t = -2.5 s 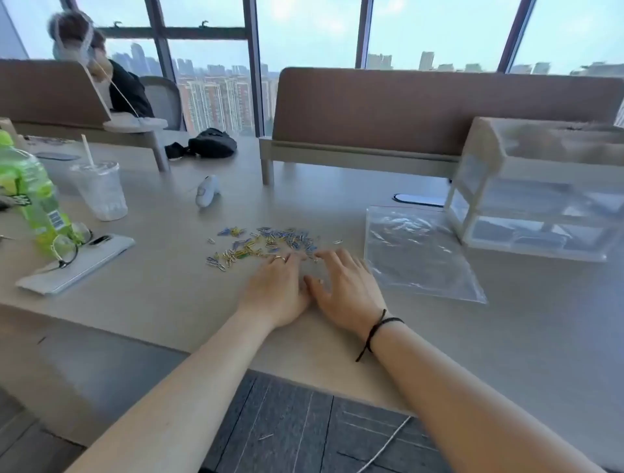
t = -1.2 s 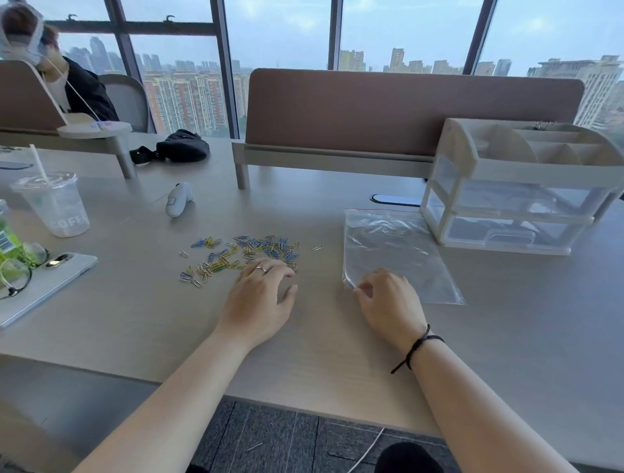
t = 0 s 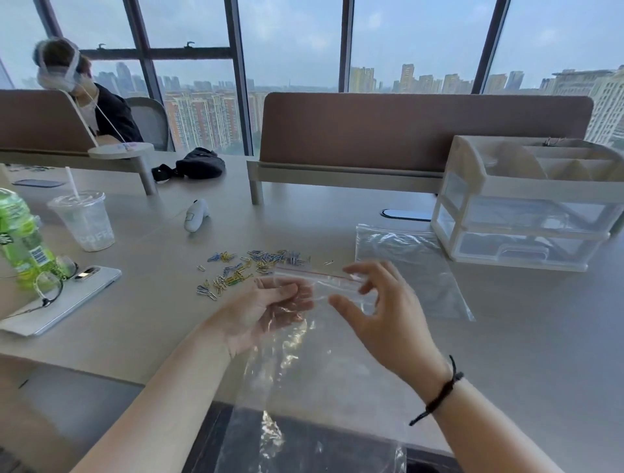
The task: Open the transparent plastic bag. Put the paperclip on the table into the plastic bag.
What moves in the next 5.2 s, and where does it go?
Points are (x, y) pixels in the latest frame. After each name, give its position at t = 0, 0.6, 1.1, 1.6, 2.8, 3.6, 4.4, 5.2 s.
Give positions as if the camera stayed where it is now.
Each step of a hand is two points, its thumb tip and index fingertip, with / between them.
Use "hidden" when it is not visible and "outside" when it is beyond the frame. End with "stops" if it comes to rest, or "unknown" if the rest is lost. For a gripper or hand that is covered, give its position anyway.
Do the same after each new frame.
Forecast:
transparent zip plastic bag: (317, 380) (273, 397) (225, 452) outside outside outside outside outside
left hand: (298, 291)/(312, 286) (273, 295)/(251, 275) (249, 330)/(238, 324) (156, 400)/(173, 393) (106, 428)/(136, 434) (156, 445)/(150, 451) (171, 438)/(169, 440) (168, 436)/(167, 434)
right hand: (330, 301)/(342, 274) (301, 315)/(304, 329) (239, 365)/(220, 380) (202, 422)/(181, 414) outside (188, 449)/(197, 444) (219, 349)/(226, 314) (234, 294)/(204, 324)

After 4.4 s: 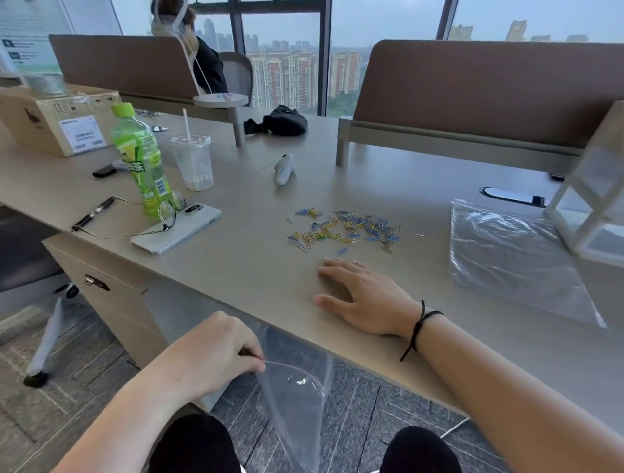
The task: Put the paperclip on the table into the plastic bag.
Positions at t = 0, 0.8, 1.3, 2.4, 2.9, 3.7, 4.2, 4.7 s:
transparent zip plastic bag: (295, 400) (292, 404) (287, 383) (295, 397) (292, 406) (282, 408) (282, 395) (271, 404)
pile of colorful paperclips: (344, 230) (344, 230) (337, 229) (327, 237) (323, 259) (325, 234) stops
left hand: (271, 364)/(268, 365) (269, 361)/(267, 360) (267, 353)/(267, 355) (278, 355)/(274, 357) (276, 360)/(272, 360) (276, 353)/(269, 353) (272, 351)/(266, 356) (281, 341)/(257, 350)
right hand: (316, 296)/(319, 266) (340, 246)/(305, 270) (347, 224)/(373, 208) (290, 299)/(293, 274) (318, 255)/(306, 272) (291, 248)/(250, 302) (350, 229)/(322, 258) (275, 408)/(273, 366)

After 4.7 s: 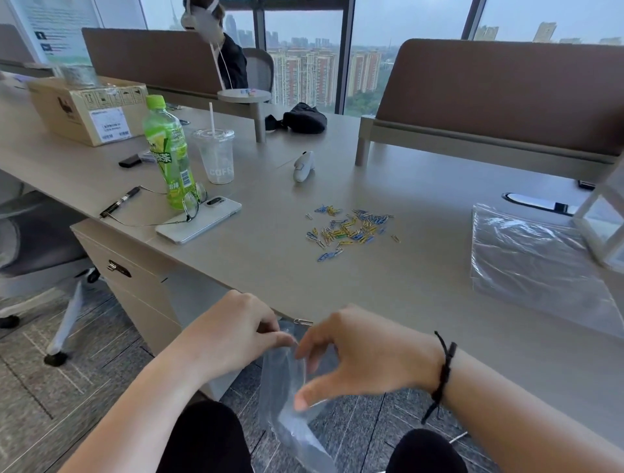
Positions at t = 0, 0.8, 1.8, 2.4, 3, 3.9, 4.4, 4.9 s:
transparent zip plastic bag: (291, 395) (313, 406) (312, 382) (312, 382) (313, 385) (308, 393) (311, 384) (312, 378)
left hand: (302, 334)/(278, 341) (291, 383)/(270, 386) (304, 353)/(293, 352) (299, 357)/(294, 356) (300, 359)/(295, 356) (296, 357)/(291, 355) (299, 357)/(293, 356) (296, 353)/(288, 356)
right hand: (296, 399)/(293, 358) (341, 367)/(356, 375) (305, 246)/(317, 224) (312, 303)/(300, 293) (279, 263)/(263, 293) (304, 253)/(266, 262) (351, 226)/(308, 241) (381, 209)/(364, 222)

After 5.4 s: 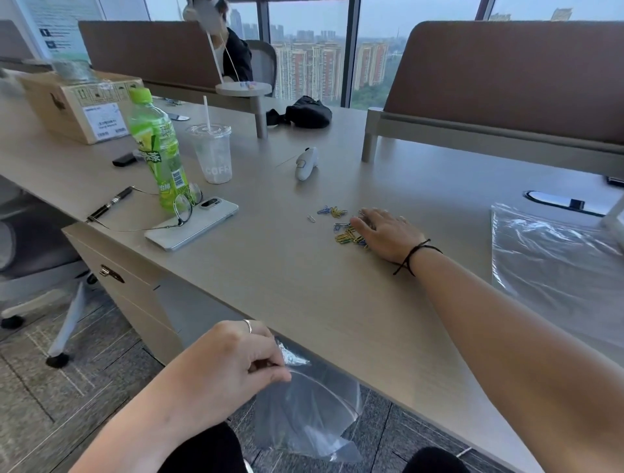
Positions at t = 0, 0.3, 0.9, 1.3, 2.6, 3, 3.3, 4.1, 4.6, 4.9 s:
transparent zip plastic bag: (308, 405) (313, 404) (310, 412) (311, 417) (314, 424) (312, 428) (310, 428) (305, 416) (302, 373) (308, 383)
pile of colorful paperclips: (349, 229) (344, 231) (320, 319) (320, 340) (309, 345) (303, 340) (302, 343) (335, 233) (331, 242) (329, 252)
left hand: (294, 375)/(284, 376) (298, 377)/(288, 378) (298, 383)/(293, 378) (302, 383)/(295, 380) (310, 383)/(300, 382) (305, 383)/(295, 381) (304, 383)/(292, 375) (294, 380)/(287, 381) (288, 366)/(272, 370) (295, 359)/(284, 364)
right hand: (354, 218)/(363, 211) (349, 240)/(350, 228) (315, 288)/(295, 317) (316, 265)/(284, 309) (336, 272)/(292, 275) (328, 245)/(285, 263) (277, 270)/(253, 301) (348, 223)/(354, 220) (307, 196)/(305, 206) (300, 231)/(291, 234)

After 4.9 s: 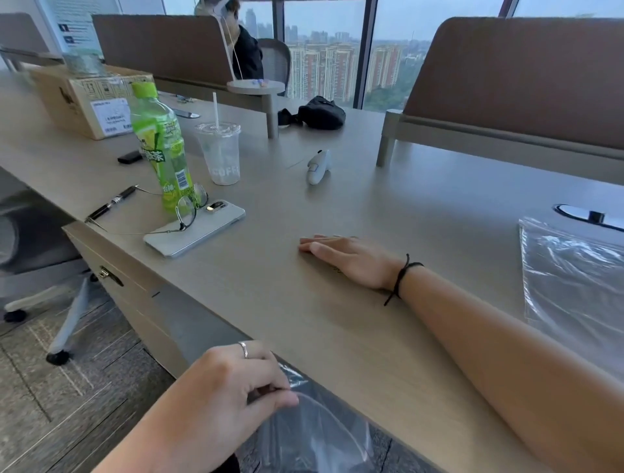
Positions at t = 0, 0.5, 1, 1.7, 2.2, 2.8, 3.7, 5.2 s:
transparent zip plastic bag: (316, 429) (315, 451) (314, 461) outside outside outside outside outside
pile of colorful paperclips: (342, 267) (338, 293) (332, 330) (329, 350) (329, 350) (327, 352) (316, 339) (296, 372)
left hand: (302, 400)/(289, 401) (300, 416)/(294, 413) (300, 419)/(294, 417) (317, 423)/(306, 420) (325, 426)/(316, 423) (325, 440)/(318, 437) (319, 429)/(309, 428) (307, 423)/(296, 414)
right hand: (311, 244)/(300, 245) (303, 317)/(285, 307) (359, 336)/(360, 297) (386, 465)/(384, 346) (357, 465)/(340, 358) (335, 449)/(321, 348) (331, 373)/(322, 303) (300, 407)/(275, 337)

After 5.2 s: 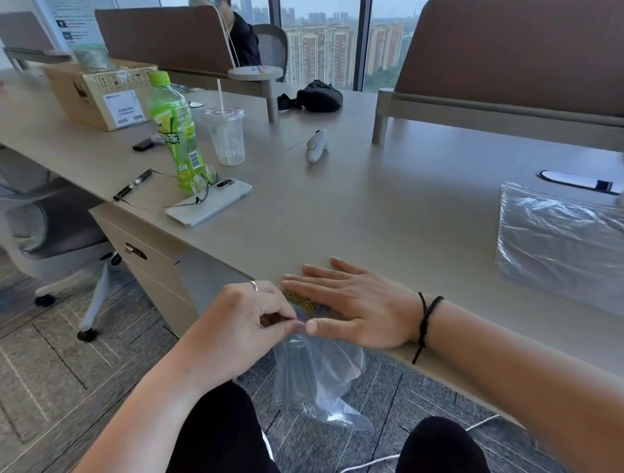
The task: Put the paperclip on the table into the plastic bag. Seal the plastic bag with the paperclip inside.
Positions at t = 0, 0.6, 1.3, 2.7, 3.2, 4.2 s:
transparent zip plastic bag: (316, 373) (313, 373) (315, 392) (453, 294) (467, 222) (444, 247)
pile of colorful paperclips: (299, 299) hidden hidden (387, 395) (407, 312) (401, 307)
left hand: (309, 330)/(301, 327) (306, 330)/(297, 330) (286, 346)/(272, 349) (355, 154)/(358, 121) (416, 74)/(414, 48) (414, 277)/(430, 247)
right hand: (303, 323)/(282, 277) (318, 345)/(301, 273) (332, 368)/(350, 367) outside (608, 97)/outside (408, 274)/(406, 240)

